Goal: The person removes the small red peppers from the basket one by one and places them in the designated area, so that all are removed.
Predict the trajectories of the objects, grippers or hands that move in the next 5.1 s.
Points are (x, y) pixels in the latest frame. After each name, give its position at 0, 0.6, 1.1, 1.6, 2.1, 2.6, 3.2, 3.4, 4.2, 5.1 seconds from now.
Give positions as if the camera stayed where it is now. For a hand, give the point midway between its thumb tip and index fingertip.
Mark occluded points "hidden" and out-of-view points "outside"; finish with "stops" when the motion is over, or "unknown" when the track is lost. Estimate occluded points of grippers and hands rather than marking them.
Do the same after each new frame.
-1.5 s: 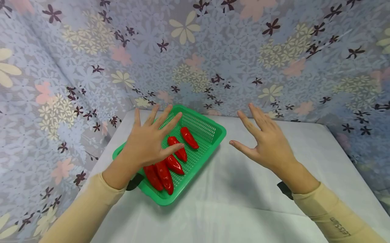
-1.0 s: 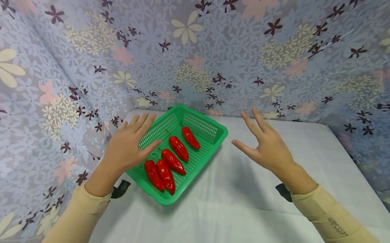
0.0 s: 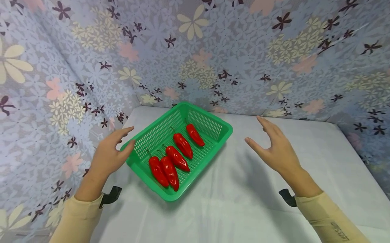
left hand: (140, 135) (130, 141) (131, 145) stops
right hand: (255, 129) (258, 128) (256, 126) (248, 123) (234, 118) (216, 114) (203, 114) (201, 116) (199, 125) (198, 130)

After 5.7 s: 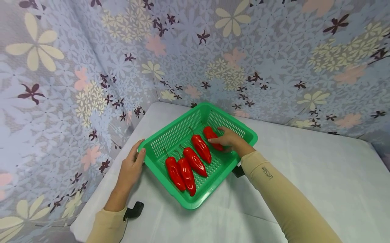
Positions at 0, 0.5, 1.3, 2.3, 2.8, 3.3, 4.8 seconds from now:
small red pepper: (213, 138) (213, 137) (214, 136) (219, 127) (224, 121) (234, 115) (268, 126)
right hand: (218, 134) (218, 135) (219, 136) (224, 126) (229, 121) (238, 116) (273, 127)

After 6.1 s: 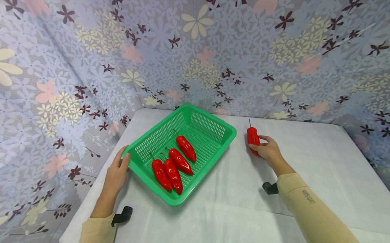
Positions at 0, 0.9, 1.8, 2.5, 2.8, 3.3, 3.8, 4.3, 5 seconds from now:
right hand: (260, 141) (259, 143) (260, 145) (263, 141) (264, 138) (262, 133) (255, 129) (249, 126) (240, 121)

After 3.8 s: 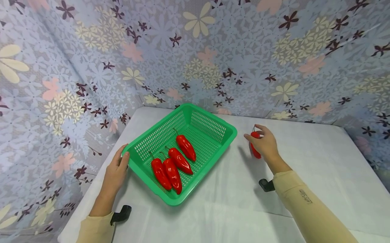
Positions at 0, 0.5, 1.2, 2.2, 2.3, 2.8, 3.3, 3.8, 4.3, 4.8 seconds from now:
right hand: (255, 129) (250, 126) (241, 122) (231, 118) (230, 118) (222, 119) (213, 121) (202, 128) (196, 131) (193, 132)

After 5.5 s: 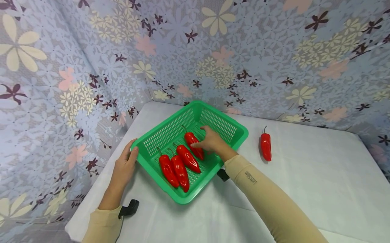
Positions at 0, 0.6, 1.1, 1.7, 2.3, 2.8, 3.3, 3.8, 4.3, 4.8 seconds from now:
small red pepper: (194, 145) (194, 145) (194, 145) (194, 142) (197, 136) (199, 133) (200, 130) (207, 126) (216, 123) (226, 122)
right hand: (201, 136) (199, 138) (199, 140) (199, 138) (202, 133) (204, 129) (205, 126) (212, 122) (221, 119) (233, 117)

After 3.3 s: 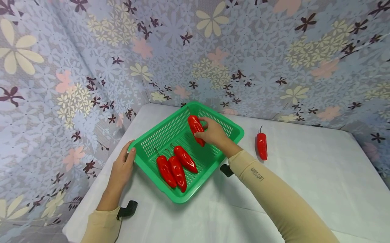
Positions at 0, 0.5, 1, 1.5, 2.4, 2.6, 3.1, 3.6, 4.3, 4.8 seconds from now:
small red pepper: (197, 130) (203, 126) (212, 123) (222, 122) (245, 122) (249, 124) (262, 126) (275, 131) (285, 140) (283, 144)
right hand: (202, 126) (208, 122) (217, 119) (228, 117) (251, 118) (255, 119) (268, 122) (283, 127) (292, 138) (290, 142)

